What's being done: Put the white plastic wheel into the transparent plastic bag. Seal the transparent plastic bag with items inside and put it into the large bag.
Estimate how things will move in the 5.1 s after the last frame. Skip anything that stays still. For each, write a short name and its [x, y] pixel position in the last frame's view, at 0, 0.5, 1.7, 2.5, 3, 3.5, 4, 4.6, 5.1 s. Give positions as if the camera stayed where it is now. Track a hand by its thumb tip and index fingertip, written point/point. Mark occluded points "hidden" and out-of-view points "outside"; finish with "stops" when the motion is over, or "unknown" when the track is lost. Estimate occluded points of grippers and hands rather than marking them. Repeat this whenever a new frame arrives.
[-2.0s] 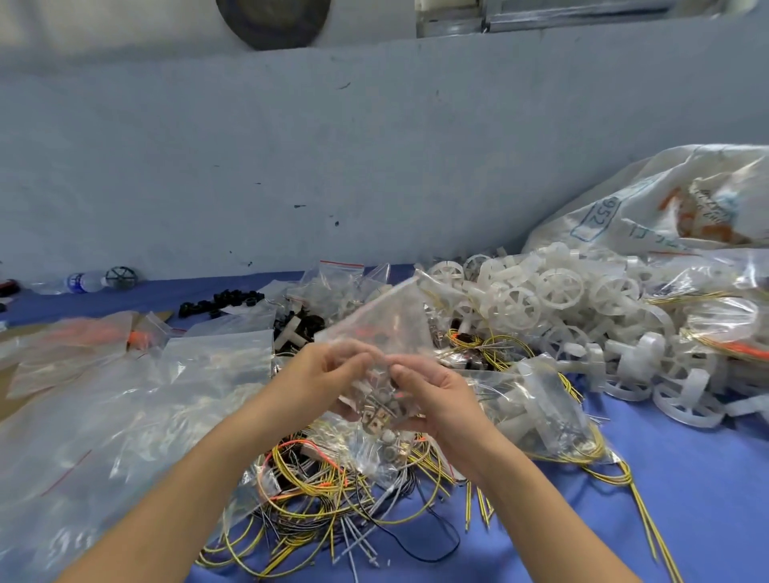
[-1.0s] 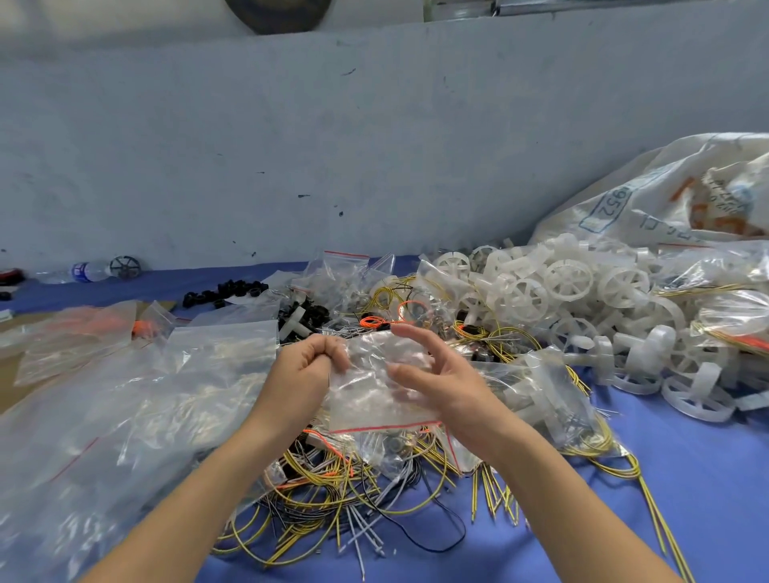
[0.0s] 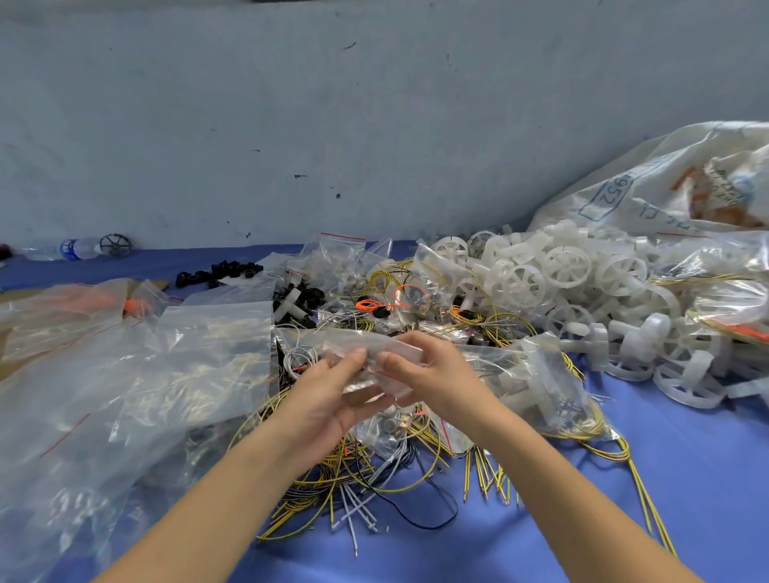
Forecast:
small zip bag of metal parts: [370, 358] [383, 372] [437, 373] hidden hidden hidden hidden hidden hidden
zip bag with white wheels and cables: [526, 387] [530, 391] [541, 388] [530, 391] [514, 391] [518, 347] [466, 292] [447, 336] [444, 322]
left hand: [370, 354]/[379, 360] [378, 363]/[374, 367] [449, 378]/[449, 381] [460, 389]/[469, 391] [415, 352]/[407, 333] [441, 298]/[438, 308] [397, 191]/[393, 202] [383, 259]/[384, 271] [388, 273]/[393, 271]
right hand: [379, 351]/[381, 349] [451, 367]/[453, 371] [460, 347]/[472, 363] [472, 392]/[458, 376] [443, 431]/[441, 415] [521, 318]/[512, 310] [534, 223]/[551, 187] [481, 262]/[488, 238] [472, 271]/[478, 253]

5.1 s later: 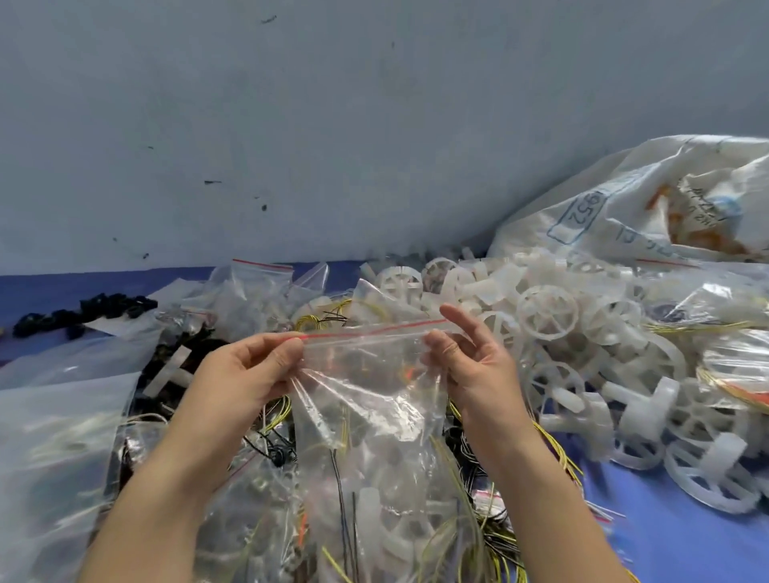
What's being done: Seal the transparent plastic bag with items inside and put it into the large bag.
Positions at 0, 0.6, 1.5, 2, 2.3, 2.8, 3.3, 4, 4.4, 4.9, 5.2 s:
zip bag with white wheels and cables: [384, 457] [390, 476] [393, 486] [396, 495] [396, 493] [393, 491] [398, 496] [392, 498] stops
left hand: [301, 343]/[311, 336] [337, 329]/[349, 323] [344, 348]/[357, 352] [355, 347]/[371, 344] [360, 355]/[375, 346] [343, 339]/[356, 341] [348, 347]/[358, 343] [357, 354]/[361, 348] [364, 361]/[370, 352] [375, 357]/[383, 357] [364, 356]/[366, 356]
right hand: [429, 335]/[437, 304] [431, 295]/[421, 294] [381, 367]/[377, 342] [386, 359]/[376, 339] [373, 358]/[376, 360] [384, 357]/[383, 359] [376, 354]/[369, 352] [384, 359]/[387, 355] [384, 359]/[386, 354] [379, 358]/[379, 348] [387, 354]/[385, 346]

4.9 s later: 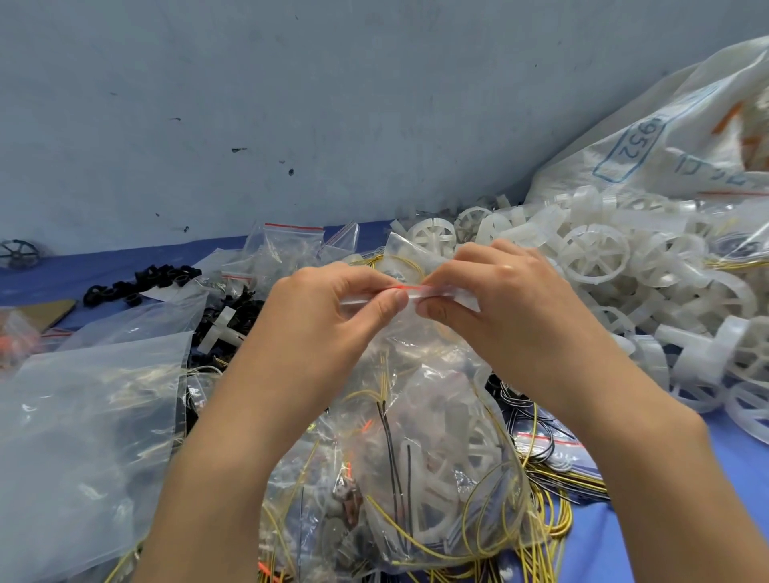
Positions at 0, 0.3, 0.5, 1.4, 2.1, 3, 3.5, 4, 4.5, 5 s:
zip bag with white wheels and cables: [427, 433] [432, 428] [433, 429] [437, 428] [439, 429] [443, 403] [505, 373] outside hidden hidden
left hand: [412, 296]/[419, 296] [400, 295]/[402, 296] [418, 282]/[419, 289] [414, 269]/[419, 277] [406, 261]/[391, 305] [377, 269]/[372, 303] [354, 272]/[355, 288] [356, 221]/[355, 228] outside outside
right hand: [415, 300]/[415, 292] [423, 294]/[420, 289] [409, 297]/[406, 290] [420, 268]/[410, 265] [400, 254]/[384, 255] [478, 219]/[466, 236] [529, 208]/[518, 220] [727, 98]/[707, 119] unknown

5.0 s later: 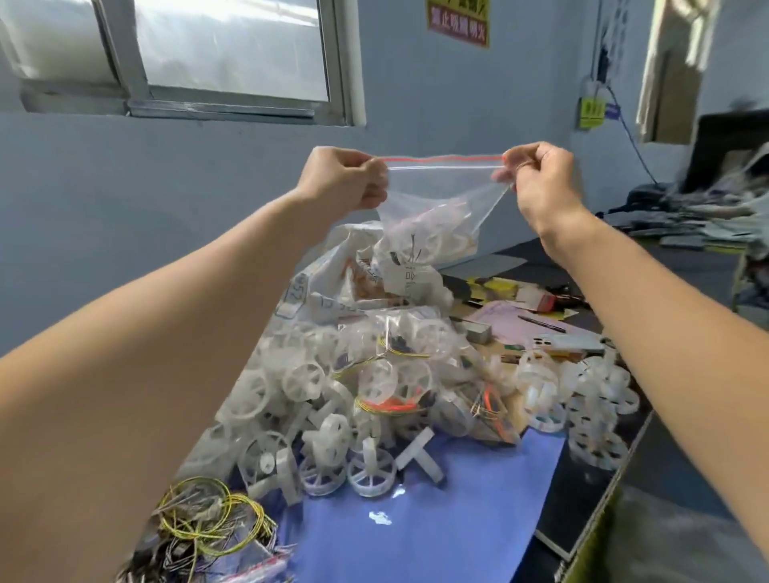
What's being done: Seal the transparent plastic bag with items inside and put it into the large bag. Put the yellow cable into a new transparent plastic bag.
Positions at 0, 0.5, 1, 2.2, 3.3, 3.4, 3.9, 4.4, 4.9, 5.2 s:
zip bag with white wheels and cables: [433, 219] [384, 316] [377, 312] [384, 342] stops
left hand: [380, 168]/[386, 175] [352, 257]/[341, 265] [347, 300]/[344, 300] [347, 333]/[355, 327] [343, 338]/[348, 318] [299, 351]/[306, 328] outside outside outside outside
right hand: [524, 155]/[502, 158] [417, 251]/[418, 259] [365, 254]/[361, 258] [353, 324]/[358, 319] [347, 307]/[335, 303] [300, 319]/[288, 318] outside outside outside outside

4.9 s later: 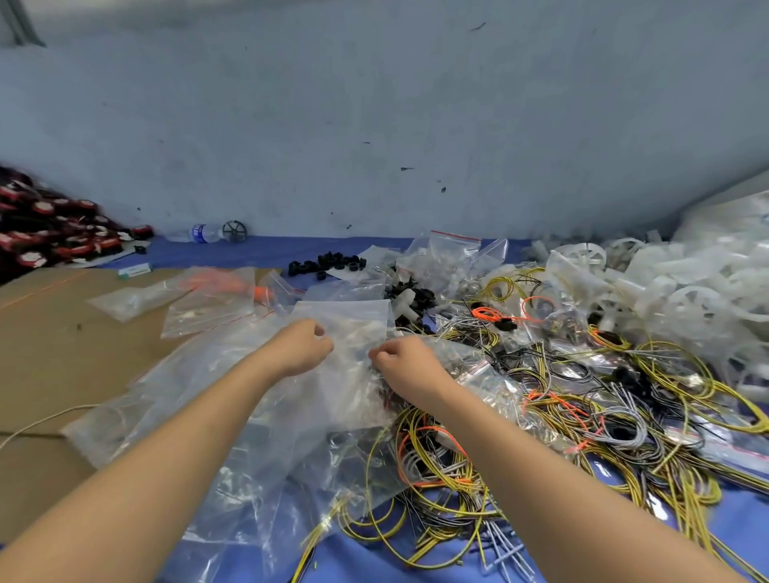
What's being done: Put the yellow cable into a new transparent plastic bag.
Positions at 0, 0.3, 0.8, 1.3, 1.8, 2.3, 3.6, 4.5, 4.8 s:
empty transparent zip bag: [288, 415] [283, 423] [273, 432] [266, 438] [370, 286] [485, 387] [683, 428] [721, 459] [730, 460]
left hand: [328, 338]/[321, 328] [378, 356]/[368, 360] [376, 385]/[356, 371] [364, 395]/[348, 388] [364, 221]/[375, 221] [453, 369]/[459, 376] [610, 399]/[587, 380] [604, 405]/[605, 412] [601, 398]/[604, 407]
right hand: [382, 358]/[372, 372] [369, 367]/[365, 362] [372, 380]/[359, 368] [374, 398]/[349, 375] [403, 330]/[384, 326] [534, 345]/[515, 335] [672, 360]/[664, 349] [614, 392]/[602, 381] [606, 388]/[607, 392]

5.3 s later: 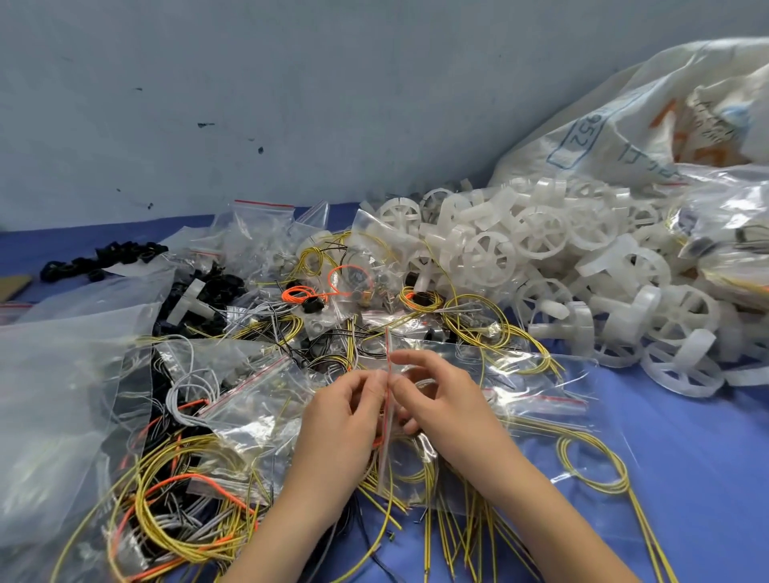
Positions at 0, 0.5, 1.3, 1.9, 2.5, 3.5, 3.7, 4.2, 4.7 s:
empty transparent zip bag: [505, 427] [500, 422] [496, 421] [492, 418] [486, 414] [481, 399] [478, 399] [479, 381] [474, 372]
left hand: [383, 372]/[401, 385] [377, 369]/[384, 369] [374, 363]/[381, 369] [373, 367]/[383, 380] [370, 368]/[382, 382] [381, 378]/[388, 408] [378, 380]/[375, 408] [374, 387]/[369, 411] [382, 391]/[379, 406]
right hand: [391, 375]/[385, 357] [390, 382]/[380, 352] [384, 384]/[374, 353] [383, 385]/[375, 355] [369, 393]/[369, 352] [384, 378]/[389, 394] [381, 382]/[386, 399] [400, 371]/[411, 390] [484, 339]/[503, 362]

